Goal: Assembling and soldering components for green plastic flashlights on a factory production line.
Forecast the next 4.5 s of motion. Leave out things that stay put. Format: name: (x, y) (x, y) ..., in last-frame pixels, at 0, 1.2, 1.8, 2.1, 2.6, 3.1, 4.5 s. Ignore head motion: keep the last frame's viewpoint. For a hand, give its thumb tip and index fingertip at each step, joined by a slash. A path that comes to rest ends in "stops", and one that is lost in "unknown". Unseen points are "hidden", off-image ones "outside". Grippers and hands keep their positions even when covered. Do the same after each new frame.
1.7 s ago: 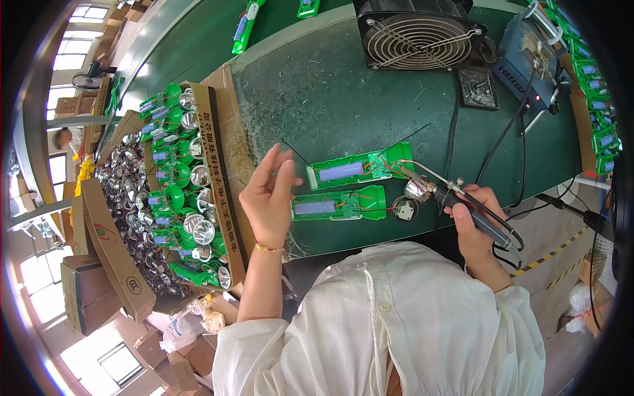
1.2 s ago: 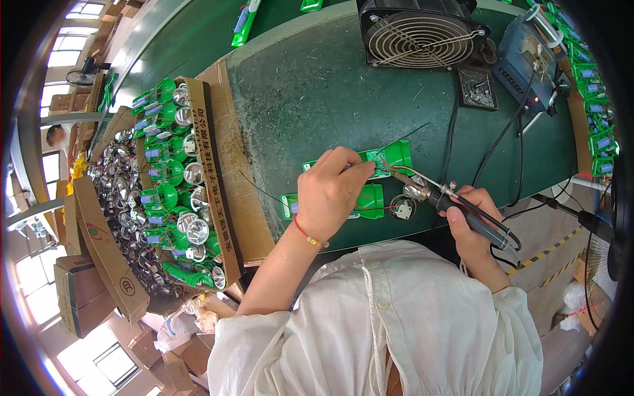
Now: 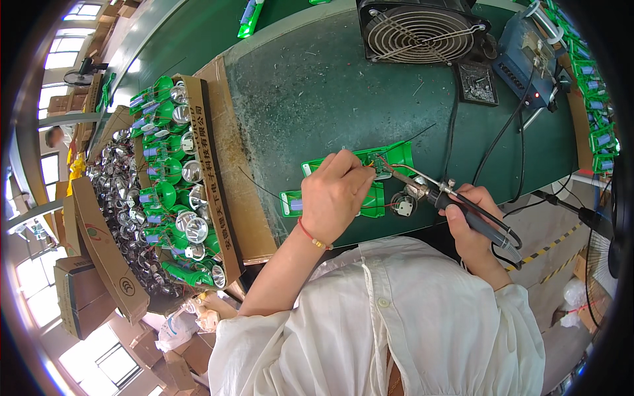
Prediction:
soldering iron with solder feed tube: (456, 206) (479, 189) (467, 180) (468, 189) (449, 201) (435, 193) (451, 191)
green flashlight half-shell with reflector: (364, 160) (211, 31) (203, 22) stops
green flashlight half-shell with reflector: (335, 202) (335, 202) (337, 201) (346, 164) (338, 159) stops
left hand: (369, 174)/(369, 170) (228, 52)/(204, 40) (316, 213)/(326, 175) (331, 180)/(344, 150) (348, 169)/(349, 162) (345, 166)/(341, 165) (289, 156)/(275, 162)
right hand: (445, 206)/(453, 198) (468, 182)/(471, 179) (457, 174)/(461, 171) (467, 186)/(470, 183) (442, 199)/(449, 192) (421, 189)/(427, 182) (444, 186)/(449, 179)

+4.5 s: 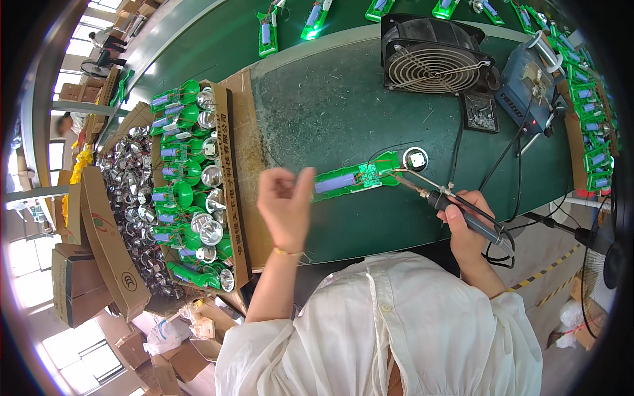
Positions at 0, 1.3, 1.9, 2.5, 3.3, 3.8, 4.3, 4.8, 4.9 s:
soldering iron with solder feed tube: (454, 209) (440, 215) (447, 216) (456, 208) (467, 194) (460, 181) (454, 195) (460, 203) (460, 204)
green flashlight half-shell with reflector: (355, 177) (355, 177) (355, 177) (355, 177) (234, 39) (258, 39) stops
left hand: (308, 171)/(294, 175) (362, 192)/(361, 190) (361, 191)/(360, 190) (360, 189)/(359, 186) (251, 63)/(227, 56) (217, 94)/(215, 85) (189, 221)/(191, 197) (192, 211)/(199, 197) (186, 210)/(197, 196)
right hand: (448, 204)/(452, 198) (431, 211)/(436, 206) (441, 214)/(445, 208) (451, 203)/(453, 199) (463, 189)/(466, 187) (458, 179)/(459, 176) (453, 191)/(453, 187) (454, 201)/(456, 195) (455, 202)/(456, 196)

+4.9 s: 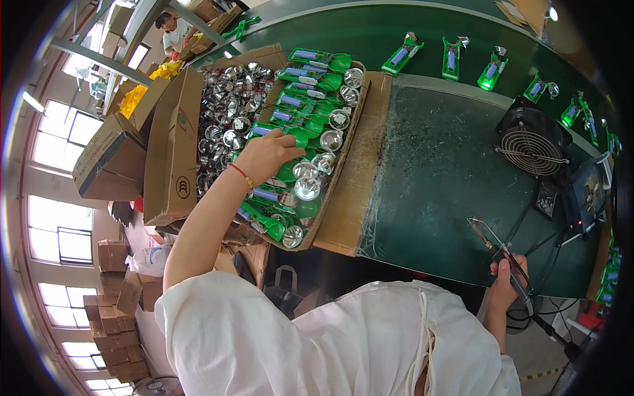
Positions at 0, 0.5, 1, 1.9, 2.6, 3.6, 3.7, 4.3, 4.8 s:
soldering iron with solder feed tube: (505, 262) (521, 261) (530, 274) (515, 258) (515, 254) (522, 250) stops
green flashlight half-shell with reflector: (280, 151) (367, 141) (440, 179) (447, 179) (449, 174) stops
green flashlight half-shell with reflector: (272, 170) (365, 181) (426, 206) (431, 209) stops
green flashlight half-shell with reflector: hidden (343, 197) (421, 224) (409, 243) stops
light purple cylindrical battery: hidden (326, 144) (425, 171) (434, 175) (441, 174) (248, 23) (223, 24) hidden hidden
left hand: (282, 156)/(301, 150) (382, 163)/(408, 151) (458, 219)/(475, 215) (428, 180)/(445, 165) (427, 176)/(430, 168) (252, 30)/(245, 33) (212, 30)/(205, 35) (306, 131)/(304, 124) (273, 157)/(273, 147)
right hand: (503, 258)/(505, 255) (519, 261)/(521, 259) (532, 271)/(532, 269) (516, 254)/(518, 254) (514, 248)/(515, 247) (524, 246)/(523, 247) stops

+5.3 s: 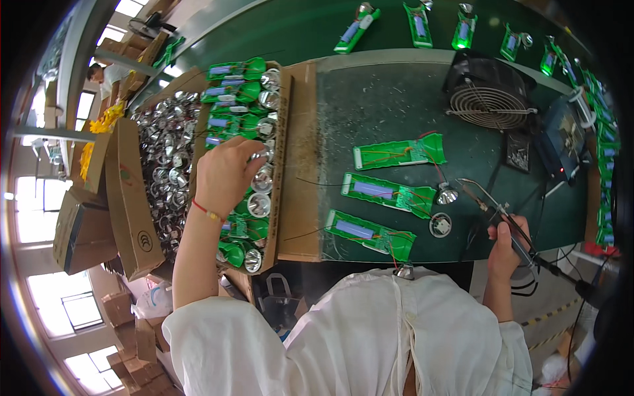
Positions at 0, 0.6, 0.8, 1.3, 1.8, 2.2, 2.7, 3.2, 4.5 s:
soldering iron with solder feed tube: (503, 224) (484, 243) (472, 246) (454, 242) (453, 240) (462, 240) (470, 243) stops
left hand: (259, 157)/(258, 149) (387, 201)/(390, 193) (396, 204)/(399, 197) (390, 202)/(390, 197) (389, 202)/(389, 199) (389, 201)/(389, 198) (389, 200)/(389, 198) (389, 202)/(388, 197) (387, 205)/(390, 202)
right hand: (502, 221)/(504, 216) (482, 239)/(485, 235) (468, 242)/(472, 237) (446, 241)/(453, 236) (444, 237)/(450, 232) (455, 237)/(462, 232) (464, 238)/(469, 234) (463, 240)/(468, 235) (456, 240)/(462, 235)

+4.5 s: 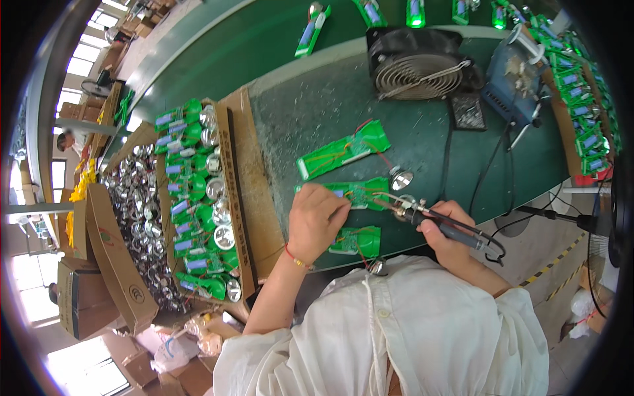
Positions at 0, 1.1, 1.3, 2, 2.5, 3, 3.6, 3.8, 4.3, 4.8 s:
soldering iron with solder feed tube: (434, 223) (422, 231) (421, 230) (423, 230) (495, 180) (468, 187) (480, 181) (475, 189) (470, 183) (472, 175)
green flashlight half-shell with reflector: (344, 150) (344, 150) (344, 150) (344, 150) (344, 150) (344, 150) (344, 150) (344, 150) (344, 150) (342, 168)
green flashlight half-shell with reflector: (345, 194) (345, 194) (345, 194) (345, 194) (345, 194) (345, 197) (260, 60) (244, 36) (255, 50) (255, 50)
left hand: (343, 206)/(344, 203) (344, 207)/(343, 203) (343, 206)/(343, 201) (342, 207)/(343, 202) (339, 206)/(339, 204) (314, 212)/(326, 185) (223, 50)/(209, 47) (249, 51)/(232, 48) (302, 112)/(296, 92) (319, 185)/(323, 149)
right hand: (422, 221)/(427, 214) (414, 232)/(421, 224) (414, 230)/(422, 223) (415, 230)/(422, 224) (488, 164)/(495, 158) (460, 182)/(465, 176) (481, 189)/(486, 177) (472, 194)/(477, 183) (468, 186)/(472, 174) (469, 173)/(470, 163)

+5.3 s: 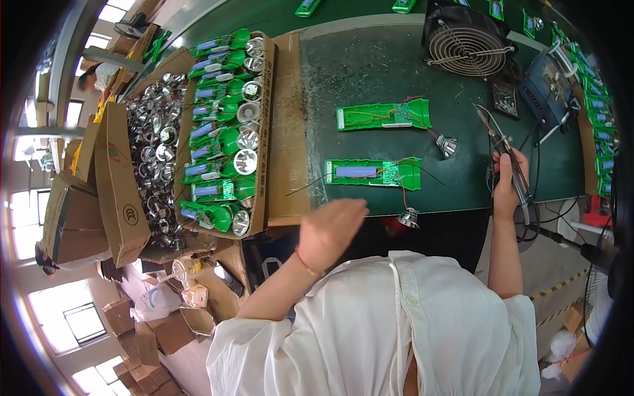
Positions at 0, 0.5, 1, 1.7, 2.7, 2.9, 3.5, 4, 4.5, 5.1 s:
soldering iron with solder feed tube: (508, 156) (475, 197) (453, 224) (446, 219) (458, 219) (457, 221) (452, 226) (450, 225) (448, 224) (459, 221)
left hand: (362, 209)/(361, 202) (380, 175)/(383, 168) (376, 177)/(381, 170) (379, 179)/(379, 177) (379, 188)/(376, 179) (320, 205)/(315, 193) (380, 184)/(383, 176) (379, 186)/(382, 181) stops
right hand: (506, 153)/(506, 144) (473, 198)/(476, 184) (442, 226)/(451, 211) (433, 219)/(442, 211) (450, 218)/(458, 213) (452, 220)/(460, 214) (442, 225)/(451, 218) (438, 223)/(448, 216) (438, 224)/(447, 217) (450, 221)/(459, 214)

